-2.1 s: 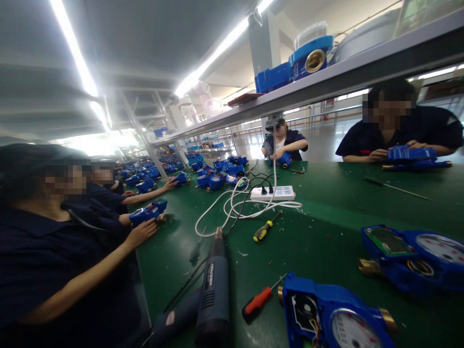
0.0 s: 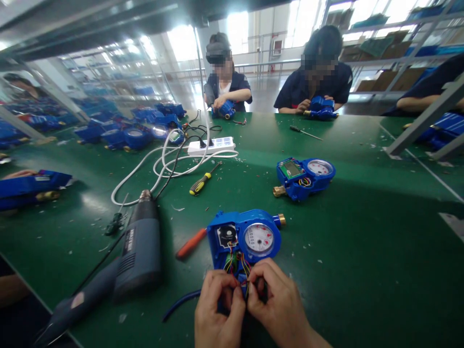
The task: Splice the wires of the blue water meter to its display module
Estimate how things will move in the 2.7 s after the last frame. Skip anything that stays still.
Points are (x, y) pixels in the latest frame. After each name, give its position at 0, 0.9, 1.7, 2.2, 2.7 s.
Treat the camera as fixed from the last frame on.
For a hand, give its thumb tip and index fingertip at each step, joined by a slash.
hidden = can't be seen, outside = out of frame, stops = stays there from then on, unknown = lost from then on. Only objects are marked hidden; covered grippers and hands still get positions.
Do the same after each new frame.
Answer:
left hand: (239, 285)/(238, 291) (235, 290)/(234, 287) (230, 284)/(229, 285) (236, 291)/(235, 290) (234, 289)/(231, 289)
right hand: (256, 286)/(251, 287) (244, 287)/(236, 282) (243, 286)/(239, 286) (246, 283)/(239, 283) (248, 280)/(242, 283)

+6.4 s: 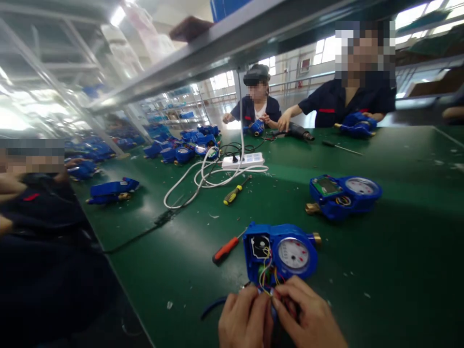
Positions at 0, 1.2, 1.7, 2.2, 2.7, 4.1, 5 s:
left hand: (261, 302)/(269, 296) (270, 303)/(271, 312) (269, 306)/(272, 305) (267, 305)/(269, 298) (272, 299)/(271, 312) (263, 303)/(268, 294) (260, 296)/(261, 298)

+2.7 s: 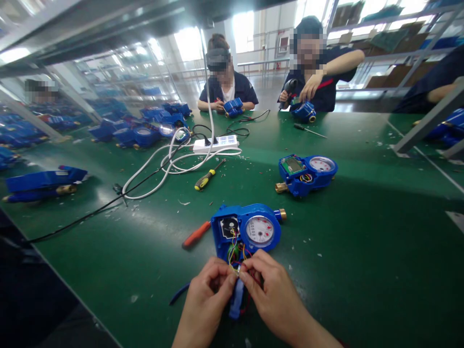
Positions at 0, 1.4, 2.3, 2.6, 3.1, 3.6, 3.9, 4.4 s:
left hand: (237, 273)/(237, 284) (229, 278)/(233, 269) (225, 273)/(227, 274) (202, 271)/(196, 272) (232, 281)/(237, 266) (233, 282)/(237, 281) (233, 287)/(240, 284) (235, 288)/(242, 287)
right hand: (245, 271)/(241, 279) (245, 271)/(240, 280) (244, 272)/(240, 279) (243, 271)/(239, 278) (244, 274)/(239, 277) (257, 275)/(258, 266) (250, 282)/(245, 279) (249, 281)/(241, 283)

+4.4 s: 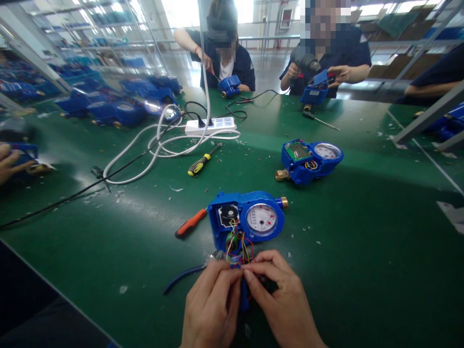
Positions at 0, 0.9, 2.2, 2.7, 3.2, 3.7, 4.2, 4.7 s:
left hand: (235, 279)/(242, 277) (233, 279)/(239, 276) (224, 268)/(220, 259) (230, 265)/(232, 267) (234, 266)/(235, 273) (236, 268)/(236, 275) (231, 267)/(237, 261) (232, 272)/(240, 263)
right hand: (250, 271)/(241, 274) (252, 271)/(245, 274) (245, 265)/(238, 263) (246, 266)/(240, 263) stops

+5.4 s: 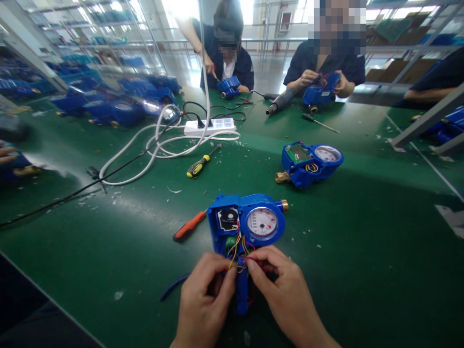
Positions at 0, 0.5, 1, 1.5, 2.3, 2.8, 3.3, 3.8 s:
left hand: (234, 272)/(236, 274) (227, 266)/(225, 266) (233, 277)/(237, 264) (229, 281)/(236, 265) (232, 279)/(238, 274) (234, 276)/(237, 275) (204, 271)/(204, 271) (227, 284)/(227, 274)
right hand: (251, 261)/(245, 264) (249, 270)/(243, 267) (248, 272)/(239, 268) (247, 272)/(238, 272) (246, 273)/(236, 274) (246, 272)/(237, 276) (247, 271)/(240, 272) (249, 273)/(242, 276)

